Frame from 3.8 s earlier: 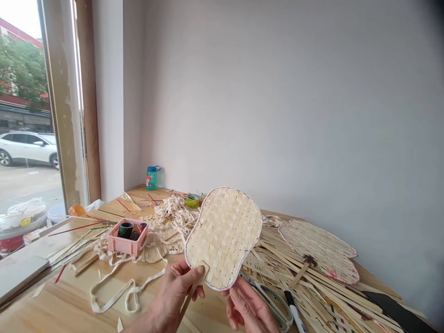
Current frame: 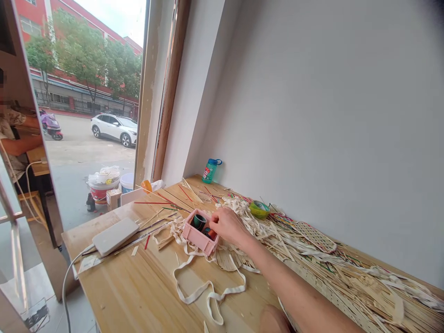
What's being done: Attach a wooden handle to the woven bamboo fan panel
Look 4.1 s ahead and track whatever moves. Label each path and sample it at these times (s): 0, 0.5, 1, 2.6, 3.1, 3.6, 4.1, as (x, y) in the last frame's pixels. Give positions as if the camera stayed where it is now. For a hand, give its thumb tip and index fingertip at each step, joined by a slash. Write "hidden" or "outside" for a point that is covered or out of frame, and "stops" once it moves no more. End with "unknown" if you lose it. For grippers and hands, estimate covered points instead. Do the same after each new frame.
red thread spool: (211, 233) (212, 228) (252, 224) (203, 214) stops
right hand: (207, 222)/(213, 228) (206, 217)/(210, 222) (248, 210)/(251, 219) (337, 300)/(339, 321) outside outside outside

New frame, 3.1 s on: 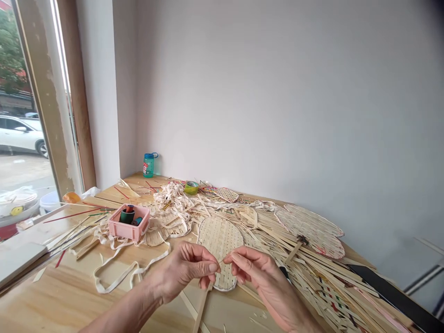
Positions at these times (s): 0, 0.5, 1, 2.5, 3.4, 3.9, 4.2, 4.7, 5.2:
sewing needle with thin thread: (222, 262) (241, 270) (245, 264) (227, 275) (233, 268) (232, 263) (234, 264) (232, 261) (218, 272)
left hand: (221, 264)/(218, 272) (239, 294)/(234, 298) (233, 286)/(233, 295) (216, 329)/outside (227, 276)/(228, 288) (230, 288)/(225, 291) (230, 290)/(226, 281) (218, 261)/(218, 278) (220, 267)/(215, 264)
right hand: (230, 253)/(227, 264) (252, 255)/(249, 266) (258, 258)/(247, 260) (236, 274)/(230, 282) (244, 265)/(238, 278) (245, 264)/(239, 275) (246, 264)/(240, 276) (242, 263)/(238, 275) (224, 275)/(217, 286)

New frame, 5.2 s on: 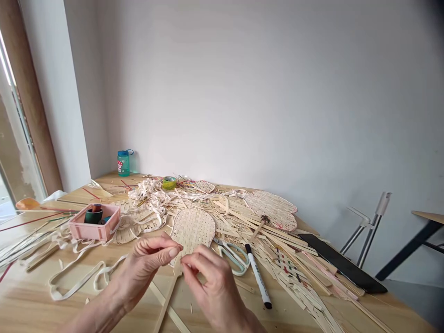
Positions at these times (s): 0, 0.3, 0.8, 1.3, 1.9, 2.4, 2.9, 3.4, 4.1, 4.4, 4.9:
sewing needle with thin thread: (181, 256) (180, 258) (188, 257) (186, 261) (188, 258) (188, 247) (183, 252) (186, 255) (183, 253) (179, 257) (185, 265)
left hand: (180, 250)/(178, 249) (178, 255)/(189, 253) (185, 263)/(188, 275) (187, 265)/(188, 279) (193, 272)/(190, 288) (177, 246)/(175, 258) (175, 247)/(176, 249) (186, 253)/(185, 254) (174, 243)/(175, 246) (174, 241)/(176, 243) (191, 266)/(191, 286)
right hand: (188, 259)/(181, 270) (186, 263)/(178, 276) (195, 253)/(188, 265) (192, 254)/(187, 268) (195, 253)/(189, 263) (200, 249)/(192, 256) (195, 253)/(186, 263) (194, 253)/(187, 261) (194, 253)/(186, 263) (187, 261)/(179, 268) (192, 256)/(184, 269)

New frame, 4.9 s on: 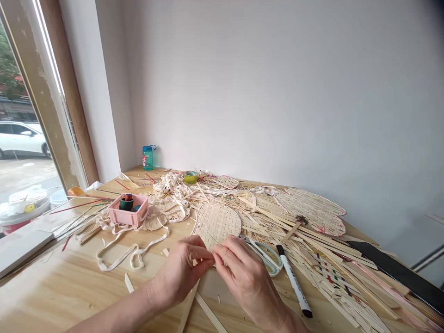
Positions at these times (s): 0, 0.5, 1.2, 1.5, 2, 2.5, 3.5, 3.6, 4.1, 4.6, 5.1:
sewing needle with thin thread: (213, 256) (214, 247) (217, 252) (209, 246) (210, 251) (210, 260) (211, 255) (211, 255) (212, 247) (221, 241) (233, 234)
left hand: (219, 259)/(219, 278) (207, 242)/(205, 243) (219, 257)/(216, 259) (207, 239)/(205, 239) (208, 247)/(213, 261) (219, 266)/(209, 267) (219, 263)/(206, 260) (218, 264)/(206, 259) (210, 244)/(197, 244) (209, 246)/(195, 243) (207, 260)/(199, 254)
right hand: (220, 249)/(212, 260) (223, 245)/(216, 254) (224, 244)/(218, 251) (219, 248)/(213, 261) (220, 251)/(212, 262) (217, 252)/(210, 262) (219, 249)/(212, 260) (219, 250)/(212, 260) (222, 246)/(216, 258) (231, 241)/(225, 250) (235, 231)/(233, 234)

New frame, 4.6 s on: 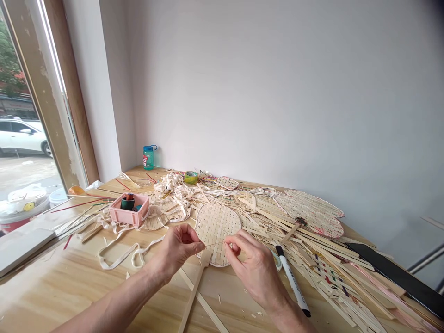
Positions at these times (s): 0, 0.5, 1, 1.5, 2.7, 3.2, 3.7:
woven bamboo fan with wooden handle: (217, 232) (217, 232) (216, 234) (214, 227) (236, 184) (251, 184) (220, 183)
sewing needle with thin thread: (221, 241) (233, 234) (261, 213) (264, 209) hidden hidden hidden
left hand: (210, 246)/(196, 243) (208, 259)/(200, 253) (205, 276)/(197, 274) (209, 251)/(196, 251) (217, 247)/(212, 246) (226, 256)/(224, 255) (208, 231)/(201, 236)
right hand: (231, 241)/(225, 250) (236, 231)/(234, 235) (260, 217)/(262, 215) (266, 216)/(258, 209) (233, 234)/(226, 238) (233, 238)/(227, 244) (246, 230)/(244, 230)

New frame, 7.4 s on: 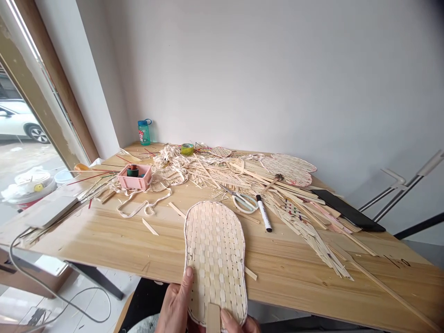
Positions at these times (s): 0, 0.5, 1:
woven bamboo fan with wooden handle: (215, 261) (211, 253) (210, 253)
left hand: (193, 262)/(205, 292) (188, 266)/(199, 325) (183, 264)/(192, 252)

